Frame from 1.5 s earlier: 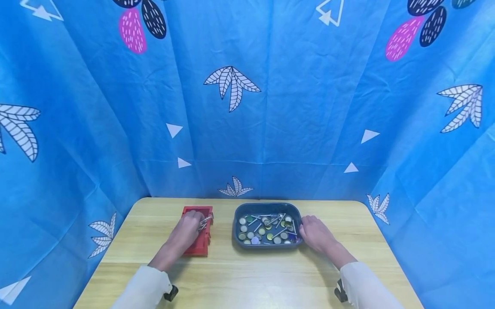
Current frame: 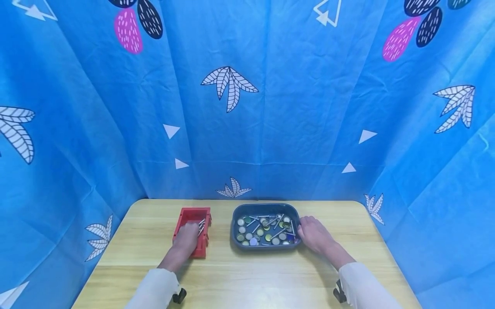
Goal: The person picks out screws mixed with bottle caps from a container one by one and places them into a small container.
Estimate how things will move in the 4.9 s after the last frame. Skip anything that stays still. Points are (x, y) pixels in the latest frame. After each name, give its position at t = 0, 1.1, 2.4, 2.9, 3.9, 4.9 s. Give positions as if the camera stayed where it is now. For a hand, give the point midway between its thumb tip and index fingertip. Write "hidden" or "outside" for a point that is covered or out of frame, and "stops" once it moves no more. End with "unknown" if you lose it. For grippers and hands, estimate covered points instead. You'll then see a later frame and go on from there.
silver screw: (256, 227) (256, 227) hidden hidden (256, 221) (234, 216)
left hand: (198, 231) (212, 207) (251, 227) (252, 228) (249, 228) (229, 218)

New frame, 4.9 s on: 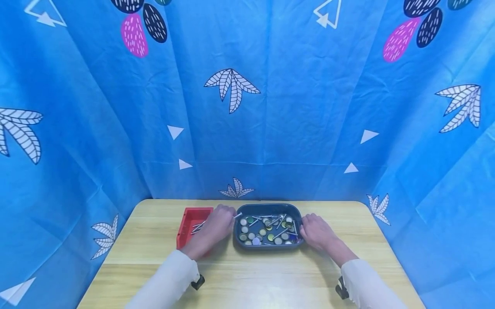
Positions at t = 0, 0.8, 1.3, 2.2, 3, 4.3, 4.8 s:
silver screw: (237, 215) (208, 217) (202, 222) (204, 222) hidden hidden hidden
left hand: (232, 218) (202, 219) (193, 224) (201, 233) (203, 214) (250, 217) (248, 222)

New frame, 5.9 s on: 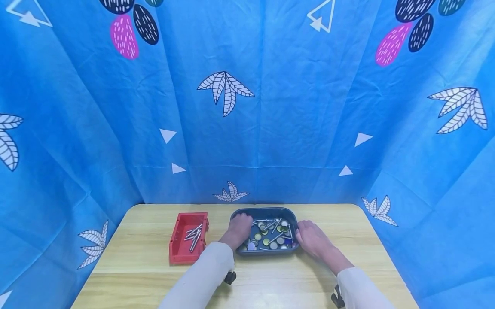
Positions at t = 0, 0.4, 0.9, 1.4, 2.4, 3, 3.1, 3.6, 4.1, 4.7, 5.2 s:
silver screw: hidden hidden hidden (251, 223) (231, 220) (206, 220) (202, 221) (197, 228) (198, 228) (198, 229) hidden
left hand: (246, 227) (246, 228) (246, 224) (247, 225) (228, 222) (203, 222) (200, 223) (189, 225) (188, 232) stops

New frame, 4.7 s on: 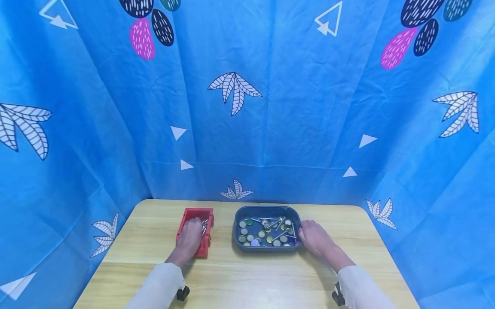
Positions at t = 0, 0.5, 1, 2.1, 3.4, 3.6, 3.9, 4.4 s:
left hand: (196, 228) (196, 227) (197, 217) (239, 207) (267, 223) (266, 225) stops

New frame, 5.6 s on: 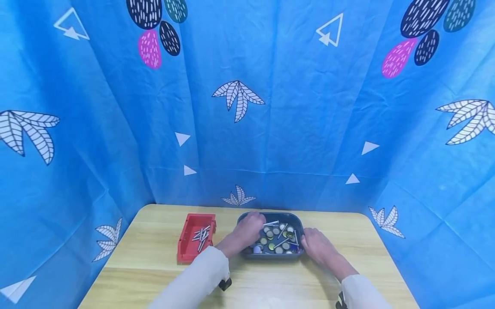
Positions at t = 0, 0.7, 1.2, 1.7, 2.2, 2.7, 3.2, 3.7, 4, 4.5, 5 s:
silver screw: (271, 224) (250, 227) (230, 226) (215, 227) (201, 226) (204, 228) (206, 228) hidden hidden hidden hidden
left hand: (257, 228) (238, 228) (219, 231) (205, 232) (189, 231) (194, 236) (197, 239) (199, 232) (207, 225) (238, 220) (264, 232)

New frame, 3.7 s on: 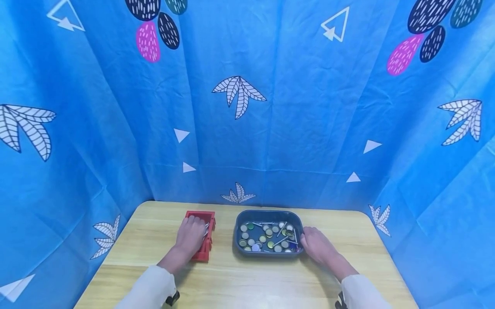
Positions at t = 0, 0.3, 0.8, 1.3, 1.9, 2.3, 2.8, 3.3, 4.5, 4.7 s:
silver screw: (281, 240) (281, 240) (281, 240) (281, 240) (281, 240) (281, 240) hidden hidden (251, 228) (242, 226)
left hand: (198, 230) (206, 223) (238, 219) (264, 231) (273, 239) (274, 241) (275, 243) (270, 238) (242, 230) (235, 228)

